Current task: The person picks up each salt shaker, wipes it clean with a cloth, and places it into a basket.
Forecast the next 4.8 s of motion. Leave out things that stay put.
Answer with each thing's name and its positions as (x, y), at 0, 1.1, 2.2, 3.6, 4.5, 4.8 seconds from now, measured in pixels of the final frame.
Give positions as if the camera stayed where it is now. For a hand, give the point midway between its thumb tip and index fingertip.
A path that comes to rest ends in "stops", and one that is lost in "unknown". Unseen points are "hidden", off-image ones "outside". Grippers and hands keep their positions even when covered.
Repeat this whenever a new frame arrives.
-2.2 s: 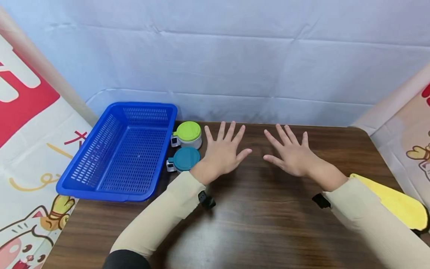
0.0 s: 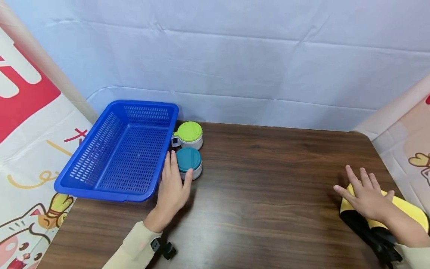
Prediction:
salt shaker with teal lid: (189, 162) (189, 162) (193, 163) (193, 163) (206, 162) (214, 157)
yellow cloth with black trim: (396, 210) (396, 210) (395, 210) (358, 185) (345, 183) (332, 180)
left hand: (187, 160) (180, 160) (180, 165) (178, 162) (188, 158) (197, 152)
right hand: (347, 176) (361, 189) (373, 197) (374, 177) (367, 165) (352, 160)

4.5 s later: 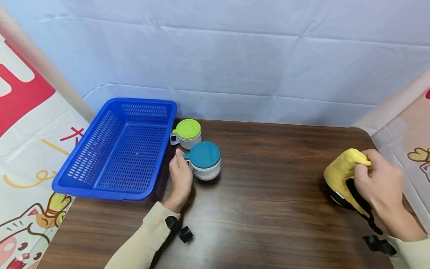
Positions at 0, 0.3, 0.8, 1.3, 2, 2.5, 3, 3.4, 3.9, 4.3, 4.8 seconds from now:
salt shaker with teal lid: (205, 160) (213, 156) (229, 148) (243, 144) (254, 138) (262, 134) (262, 133) (261, 134) (259, 136) (257, 139) (254, 143)
yellow cloth with black trim: (345, 179) (332, 177) (313, 174) (290, 175) (260, 172) (256, 170) (256, 168) (256, 168) (256, 171) (258, 172) (264, 173)
left hand: (188, 156) (196, 150) (210, 144) (224, 139) (235, 140) (241, 141) (244, 142) (244, 142) (241, 143) (238, 143) (234, 142)
right hand: (367, 161) (352, 157) (324, 151) (299, 156) (264, 155) (261, 152) (265, 153) (266, 155) (265, 157) (266, 159) (272, 160)

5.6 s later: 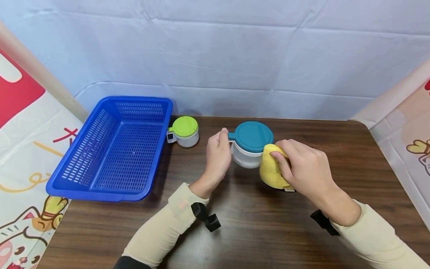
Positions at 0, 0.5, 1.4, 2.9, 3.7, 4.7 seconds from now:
salt shaker with teal lid: (252, 143) (251, 144) (251, 144) (250, 142) (249, 140) (254, 133)
yellow cloth with black trim: (272, 169) (275, 166) (277, 160) (280, 159) (275, 174) (250, 168)
right hand: (280, 153) (283, 148) (285, 138) (287, 140) (283, 160) (255, 153)

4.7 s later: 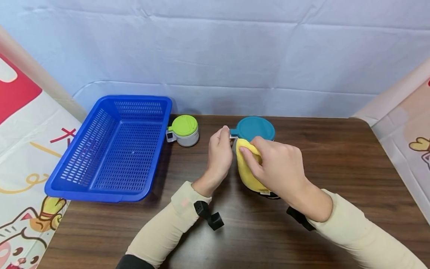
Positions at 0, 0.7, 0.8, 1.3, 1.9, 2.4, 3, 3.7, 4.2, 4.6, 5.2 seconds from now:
salt shaker with teal lid: (255, 132) (257, 130) (258, 130) (257, 130) (253, 137) (251, 139) stops
yellow cloth with black trim: (251, 168) (248, 166) (248, 166) (250, 167) (258, 171) (264, 172) (268, 170) (272, 163) (275, 158) stops
right hand: (256, 153) (257, 151) (257, 152) (259, 152) (266, 157) (271, 157) (275, 152) (277, 141) (280, 134) stops

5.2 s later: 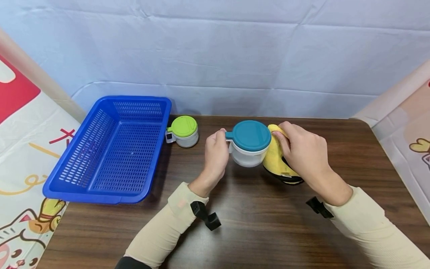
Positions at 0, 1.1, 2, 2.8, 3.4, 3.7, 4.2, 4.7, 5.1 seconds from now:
salt shaker with teal lid: (251, 142) (250, 138) (254, 130) (255, 130) (250, 135) (248, 138) (247, 142) stops
yellow cloth with black trim: (277, 157) (285, 171) (243, 169) (245, 168) (253, 171) (260, 173) (269, 173) (274, 168) (274, 164)
right hand: (281, 133) (293, 149) (248, 153) (253, 152) (260, 157) (267, 159) (275, 157) (279, 148) (280, 144)

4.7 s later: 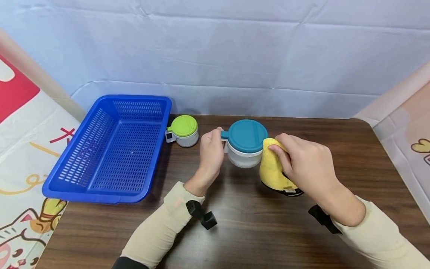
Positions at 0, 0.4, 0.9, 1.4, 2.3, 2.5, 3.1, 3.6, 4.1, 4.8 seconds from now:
salt shaker with teal lid: (246, 142) (246, 142) (246, 142) (246, 143) (245, 146) (245, 146) (247, 150) (248, 151) (250, 152) (251, 153)
yellow cloth with black trim: (274, 168) (275, 164) (274, 162) (274, 161) (278, 160) (277, 161) (277, 162) (277, 158) (277, 154) (276, 147)
right hand: (279, 148) (280, 143) (282, 141) (281, 138) (282, 141) (281, 144) (281, 142) (280, 137) (275, 132) (268, 128)

